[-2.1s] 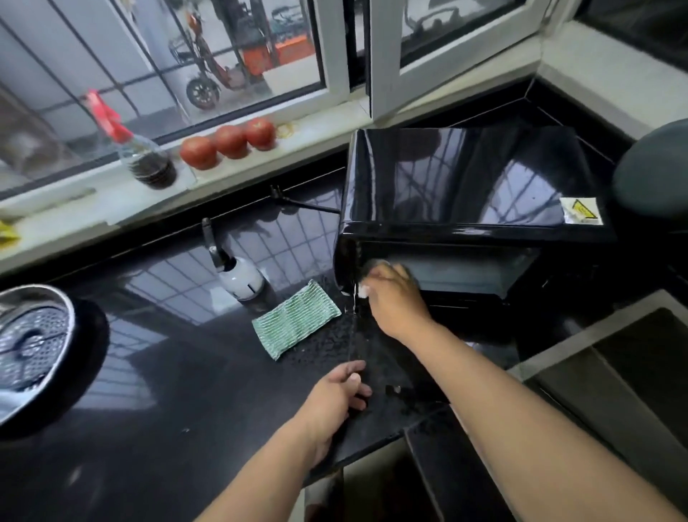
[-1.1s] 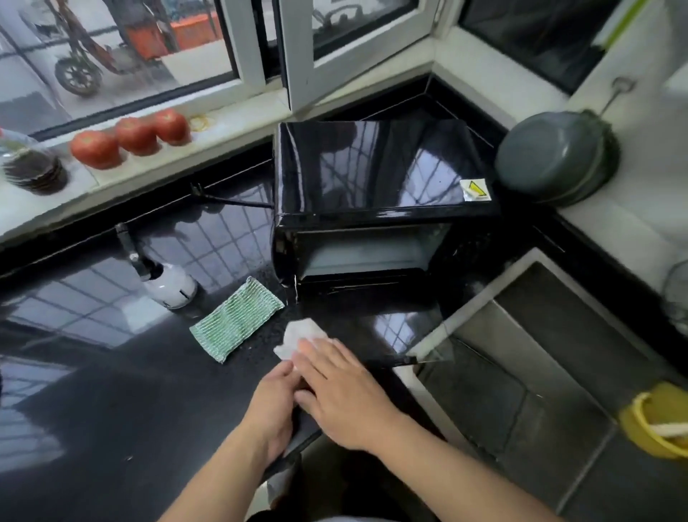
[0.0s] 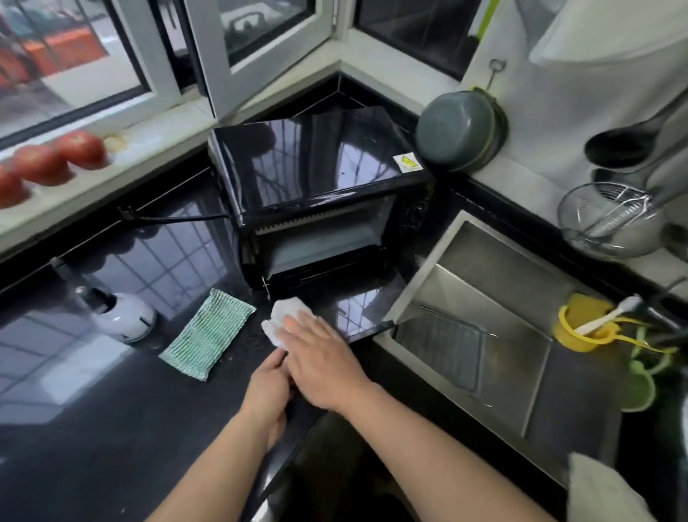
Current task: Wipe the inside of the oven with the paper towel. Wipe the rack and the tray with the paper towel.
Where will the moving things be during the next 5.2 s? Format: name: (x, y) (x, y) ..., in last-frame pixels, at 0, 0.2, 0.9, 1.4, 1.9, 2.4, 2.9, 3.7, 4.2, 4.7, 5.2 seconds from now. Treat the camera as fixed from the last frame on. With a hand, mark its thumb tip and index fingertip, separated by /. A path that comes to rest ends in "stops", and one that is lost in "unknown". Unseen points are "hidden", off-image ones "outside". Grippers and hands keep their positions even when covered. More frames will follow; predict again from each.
white paper towel: (285, 320) (363, 322) (555, 344) (531, 303) (541, 309) (523, 300) (518, 307) (509, 324) hidden hidden hidden
wire oven rack: (443, 348) (443, 348) (443, 348) (443, 348) (443, 348) (443, 348) (443, 348) (443, 348) (443, 348) (446, 353) (487, 354)
left hand: (298, 361)/(309, 343) (292, 360)/(293, 340) (563, 331)/(563, 338) (522, 278)/(540, 298) (543, 298)/(550, 308) (526, 289)/(534, 298) (521, 307)/(526, 301) (516, 312)/(514, 312) (523, 296)/(516, 317) (477, 297)/(456, 318) (500, 292)/(497, 312)
right hand: (292, 356)/(277, 327) (385, 347)/(362, 330) (570, 351)/(558, 339) (629, 333)/(645, 296) (624, 343)/(660, 294) (623, 343)/(660, 294) (622, 341)/(665, 294) (618, 332)/(625, 324) (597, 370)/(590, 361) (507, 389)/(498, 392) (554, 392)/(544, 393)

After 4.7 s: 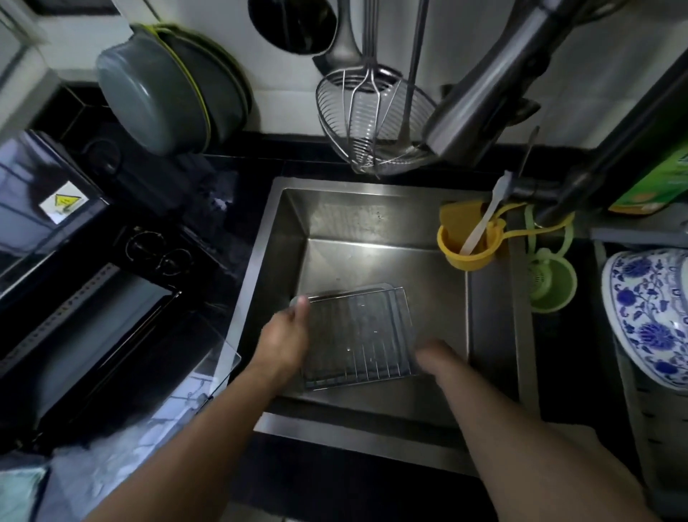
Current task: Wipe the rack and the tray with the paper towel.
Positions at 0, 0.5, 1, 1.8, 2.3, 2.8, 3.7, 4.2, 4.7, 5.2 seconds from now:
white paper towel: hidden hidden hidden (349, 399) (422, 465) (489, 422) (285, 460) (287, 383) (205, 519) outside
wire oven rack: (356, 337) (372, 326) (374, 321) (354, 322) (306, 329) (286, 361) (266, 505) (226, 410) (171, 392) (196, 391)
left hand: (306, 293)/(310, 321) (323, 276)/(320, 311) (293, 319)/(310, 348) (343, 377)/(351, 380) (276, 376)/(293, 374) (195, 389)/(235, 390) (267, 476)/(190, 333) (203, 385)/(255, 391) (206, 391)/(197, 452) (177, 396)/(221, 425)
right hand: (420, 353)/(418, 358) (445, 355)/(433, 362) (458, 377)/(455, 372) (359, 436)/(358, 424) (426, 435)/(429, 455) (551, 370)/(562, 388) (236, 360)/(286, 388) (341, 327)/(320, 320) (281, 445)/(234, 355) (148, 450)/(176, 398)

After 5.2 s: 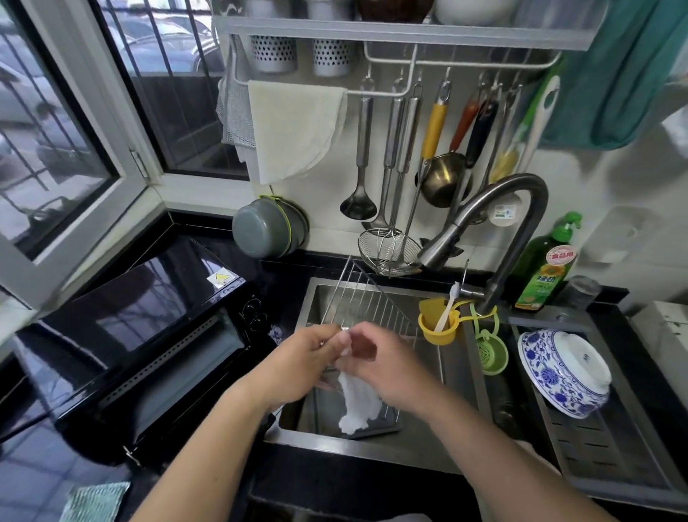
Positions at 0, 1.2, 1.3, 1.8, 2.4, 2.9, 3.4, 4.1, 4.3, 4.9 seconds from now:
white paper towel: (358, 393) (365, 395) (361, 394) (407, 388) (450, 334) (337, 344) (392, 321) (442, 361) (405, 389) (376, 428)
wire oven rack: (365, 323) (357, 335) (358, 331) (370, 349) (339, 342) (377, 330) (373, 340) (356, 353) (353, 343) (343, 324)
left hand: (350, 332)/(353, 356) (336, 347)/(347, 363) (335, 349)/(342, 367) (339, 363)/(322, 376) (309, 349)/(283, 299) (320, 340)/(337, 330) (306, 351)/(321, 338) (294, 370)/(305, 350) (298, 375)/(301, 340) (296, 353)/(301, 326)
right hand: (332, 358)/(337, 344) (363, 356)/(343, 328) (361, 359)/(342, 329) (396, 393)/(403, 385) (449, 301)/(440, 305) (351, 336)/(349, 313) (397, 347)/(394, 327) (454, 346)/(437, 345) (460, 346)/(406, 355) (440, 344)/(371, 371)

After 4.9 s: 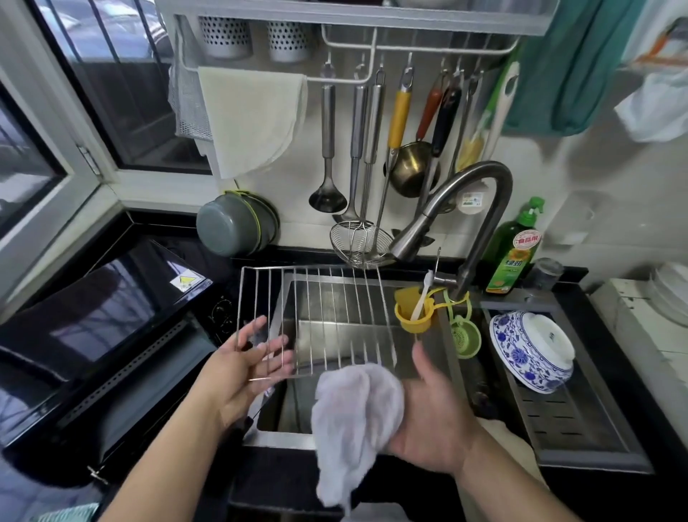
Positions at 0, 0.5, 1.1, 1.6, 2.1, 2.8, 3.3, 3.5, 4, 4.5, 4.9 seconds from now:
white paper towel: (353, 425) (410, 266) (343, 309) (396, 377) (488, 302) (357, 272) (415, 283) (348, 279) (416, 257) (413, 422) (376, 369)
wire oven rack: (316, 321) (351, 369) (358, 395) (340, 395) (333, 347) (378, 333) (334, 329) (360, 337) (328, 338) (299, 331) (361, 307)
left hand: (268, 354)/(273, 326) (283, 346)/(302, 345) (292, 328)/(308, 342) (274, 335)/(281, 355) (267, 331)/(287, 333) (320, 317)/(350, 316) (255, 320)/(277, 310) (282, 323)/(306, 313) (248, 335)/(272, 323) (236, 350)/(253, 338) (335, 363)/(352, 347)
right hand: (412, 336)/(346, 367) (414, 262)/(403, 255) (326, 297)/(317, 294) (386, 372)/(379, 373) (483, 298)/(470, 296) (334, 281)/(343, 255) (412, 274)/(396, 299) (330, 299)/(327, 270) (401, 267)/(396, 267) (424, 379)/(403, 390) (379, 354)/(340, 349)

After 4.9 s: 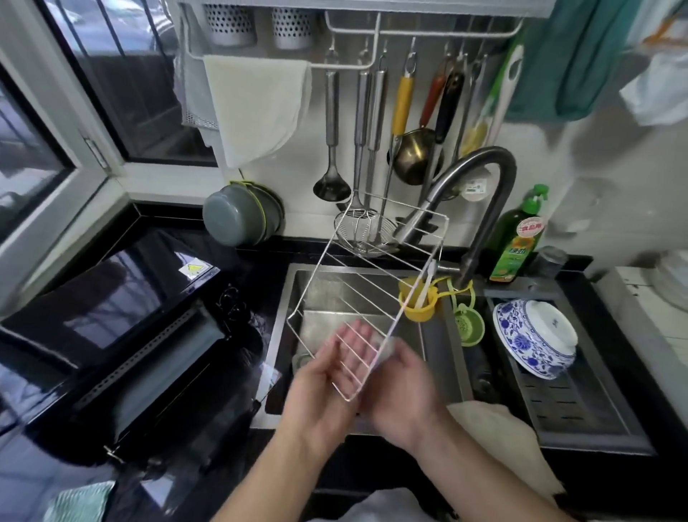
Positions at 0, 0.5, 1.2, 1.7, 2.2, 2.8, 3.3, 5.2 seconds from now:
white paper towel: (381, 351) (471, 288) (355, 375) (366, 309) (369, 399) (261, 389) (238, 373) (448, 346)
wire oven rack: (365, 291) (340, 311) (327, 321) (318, 331) (262, 414) (195, 399) (170, 382) hidden
left hand: (340, 345)/(357, 330) (324, 341)/(339, 328) (278, 330)/(298, 310) (254, 347)/(276, 325) (177, 464)/(201, 432) (147, 468)/(156, 458) (105, 461)/(115, 439) (318, 383)/(308, 388)
right hand: (383, 337)/(345, 332) (477, 286)/(455, 281) (357, 389)/(344, 382) (340, 352)/(323, 320) (364, 357)/(357, 381) (270, 364)/(259, 373) (245, 346)/(236, 359) (458, 337)/(449, 335)

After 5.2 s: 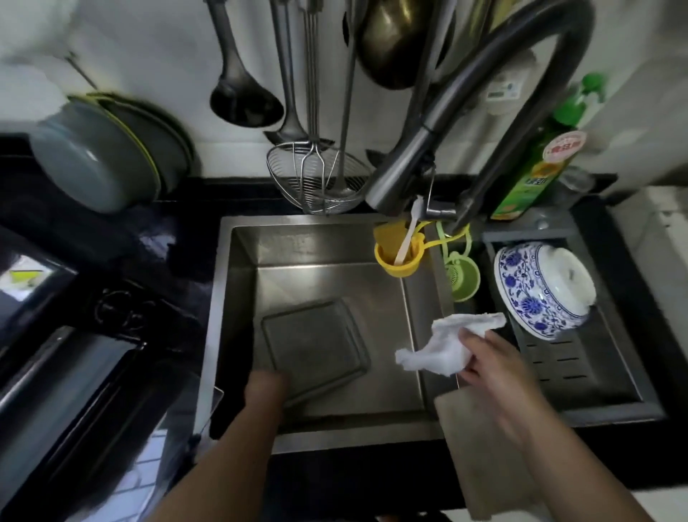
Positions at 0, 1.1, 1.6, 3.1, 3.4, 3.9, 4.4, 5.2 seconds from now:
white paper towel: (448, 344) (466, 345) (432, 256) (434, 268) (442, 266) (444, 269) (443, 266) (465, 333)
gray metal baking tray: (314, 349) (310, 346) (325, 304) (326, 340) (355, 345) (328, 296) (315, 343) (321, 359)
thin metal faucet lever: (432, 186) (432, 186) (420, 188) (431, 189) (431, 189) (433, 188) (451, 186) (452, 190)
left hand: (281, 374)/(270, 377) (252, 345)/(255, 347) (294, 297)/(310, 283) (284, 338)/(297, 333) (343, 354)/(359, 350) (293, 361)/(308, 340) (296, 327)/(299, 319) (264, 359)/(283, 338)
right hand: (462, 331)/(450, 328) (458, 305)/(452, 277) (421, 218)/(426, 191) (423, 239)/(428, 202) (430, 235)/(428, 201) (432, 236)/(428, 195) (434, 224)/(430, 188) (459, 297)/(457, 302)

